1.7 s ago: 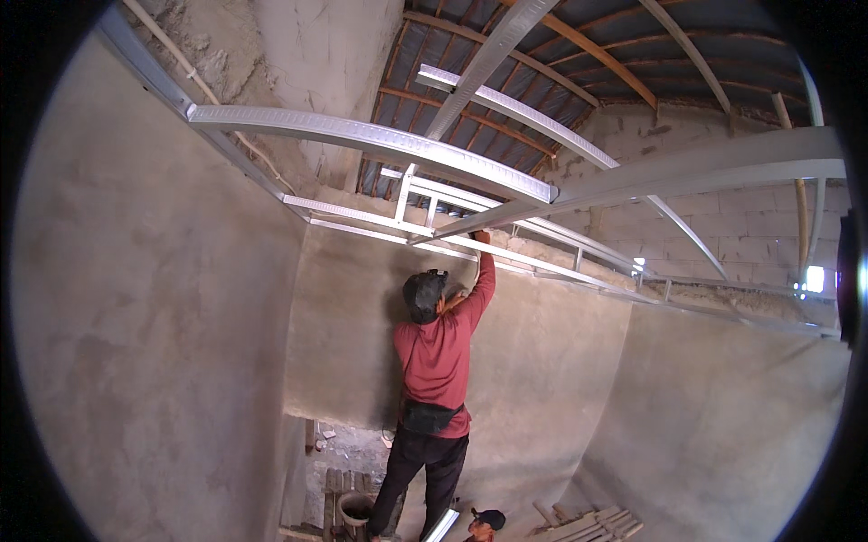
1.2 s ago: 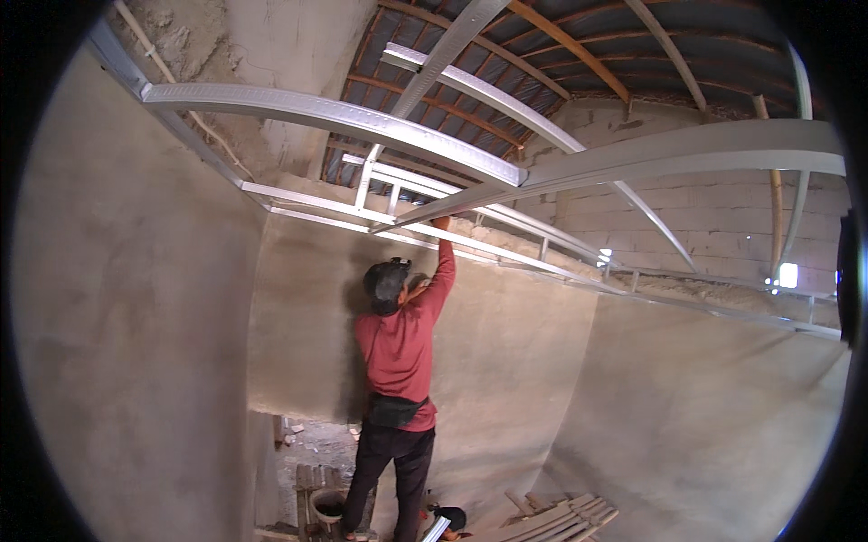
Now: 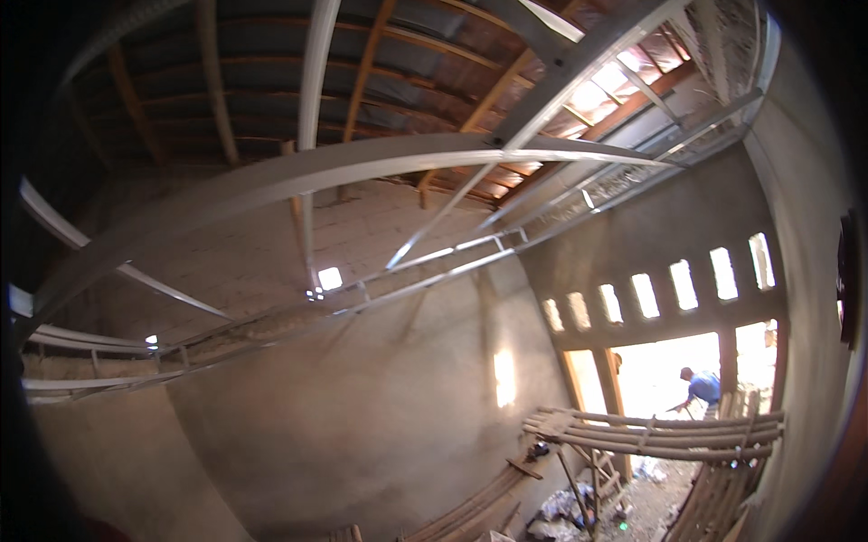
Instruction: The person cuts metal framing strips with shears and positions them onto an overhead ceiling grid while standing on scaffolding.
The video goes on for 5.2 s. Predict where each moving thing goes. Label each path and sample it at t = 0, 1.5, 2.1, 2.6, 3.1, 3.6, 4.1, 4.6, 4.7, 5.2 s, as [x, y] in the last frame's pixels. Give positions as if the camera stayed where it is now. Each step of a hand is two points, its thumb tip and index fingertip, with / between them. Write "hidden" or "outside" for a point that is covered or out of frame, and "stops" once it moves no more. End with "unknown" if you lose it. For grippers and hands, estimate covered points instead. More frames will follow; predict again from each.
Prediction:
left hand: [232, 482]/[221, 480] outside outside outside outside outside outside outside outside outside

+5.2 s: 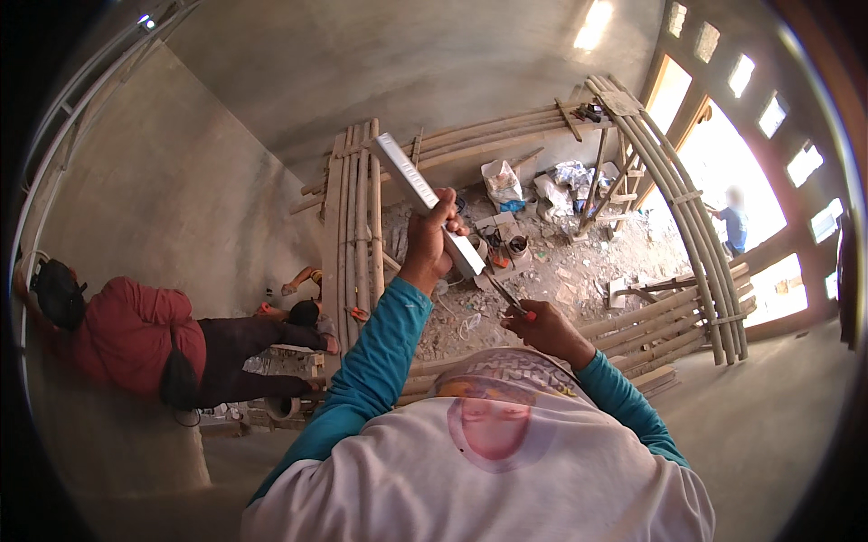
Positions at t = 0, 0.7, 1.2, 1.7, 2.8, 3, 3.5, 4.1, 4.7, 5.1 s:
short silver metal framing strip: [429, 205] [441, 205] [442, 210] [442, 215] [410, 221] [410, 224] [410, 221] [411, 226] [415, 224] [428, 208]
red-handled metal shears: [514, 302] [508, 303] [503, 304] [499, 300] [501, 282] [501, 283] [504, 285] [504, 292] [505, 295] [501, 304]
right hand: [504, 323]/[514, 322] [498, 327]/[508, 321] [491, 327]/[503, 323] [490, 325]/[505, 325] [488, 301]/[502, 308] [488, 303]/[503, 310] [488, 308]/[508, 313] [485, 318]/[506, 317] [486, 320]/[506, 318] [493, 330]/[503, 328]

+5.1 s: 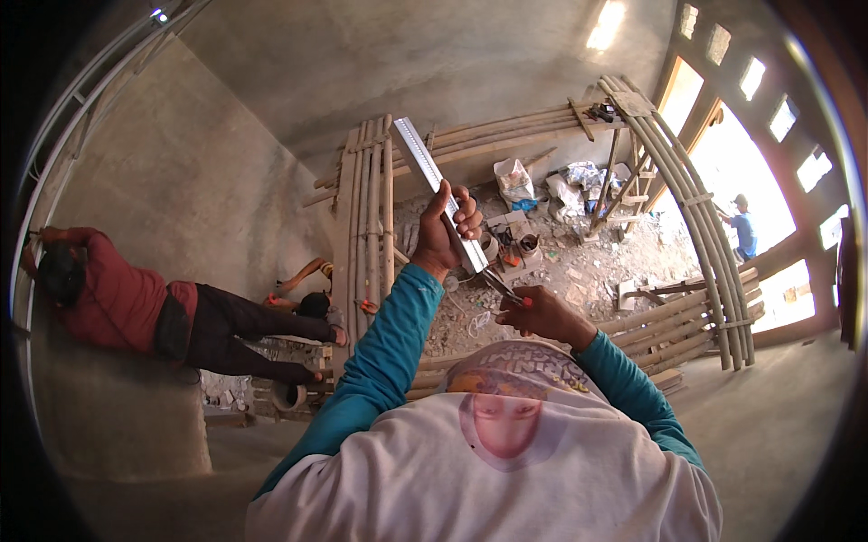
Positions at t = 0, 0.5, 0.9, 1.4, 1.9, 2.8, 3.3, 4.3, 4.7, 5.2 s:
short silver metal framing strip: [441, 195] [446, 196] [453, 195] [426, 198] [427, 197] [430, 201] [446, 193] [455, 195] [440, 197] [427, 208]
red-handled metal shears: [510, 293] [507, 293] [503, 292] [532, 274] [509, 262] [511, 269] [507, 287] [509, 290] [529, 276] [516, 278]
left hand: [437, 179]/[463, 197] [443, 185]/[468, 203] [449, 184]/[467, 202] [428, 174]/[440, 190] [426, 173]/[441, 194] [430, 177]/[447, 195] [433, 173]/[464, 199] [439, 177]/[472, 205] [436, 183]/[452, 199] [432, 184]/[446, 207]
right hand: [501, 317]/[510, 316] [494, 318]/[510, 318] [490, 315]/[509, 318] [515, 296]/[525, 299] [495, 281]/[505, 286] [493, 290]/[508, 290] [497, 309]/[508, 312] [498, 315]/[515, 311] [512, 300]/[524, 301] [501, 297]/[510, 303]

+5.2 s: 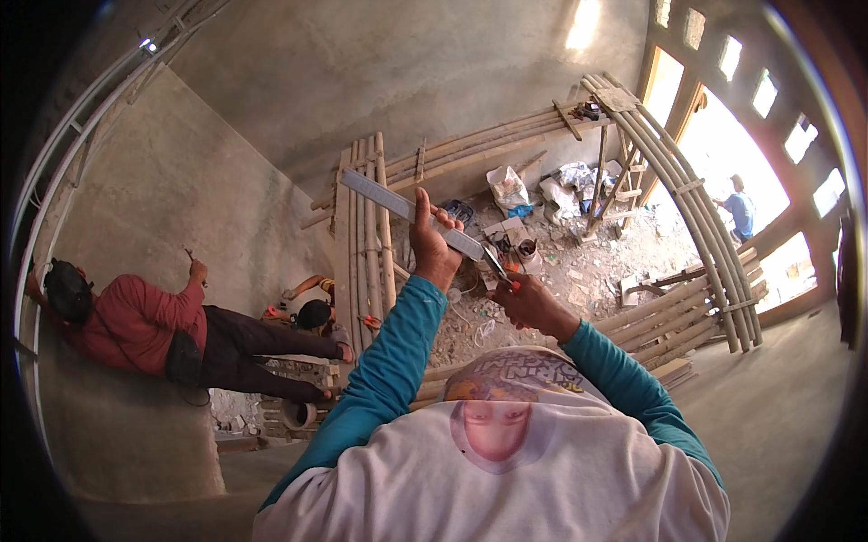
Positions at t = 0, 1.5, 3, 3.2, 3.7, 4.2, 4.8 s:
short silver metal framing strip: [412, 214] [440, 195] [417, 211] [415, 204] [418, 199] [428, 190] [417, 200]
red-handled metal shears: [505, 274] [506, 284] [534, 264] [512, 276] [507, 271] [507, 262] [508, 279]
left hand: [415, 190]/[430, 211] [445, 178]/[457, 192] [426, 190]/[430, 205] [426, 182]/[430, 198] [434, 179]/[436, 195] [441, 173]/[441, 186] [440, 187]/[436, 201]
right hand: [491, 293]/[502, 299] [498, 307]/[509, 306] [523, 286]/[532, 280] [509, 296]/[520, 292] [502, 289]/[513, 288] [498, 282]/[498, 279] [509, 295]/[517, 299]

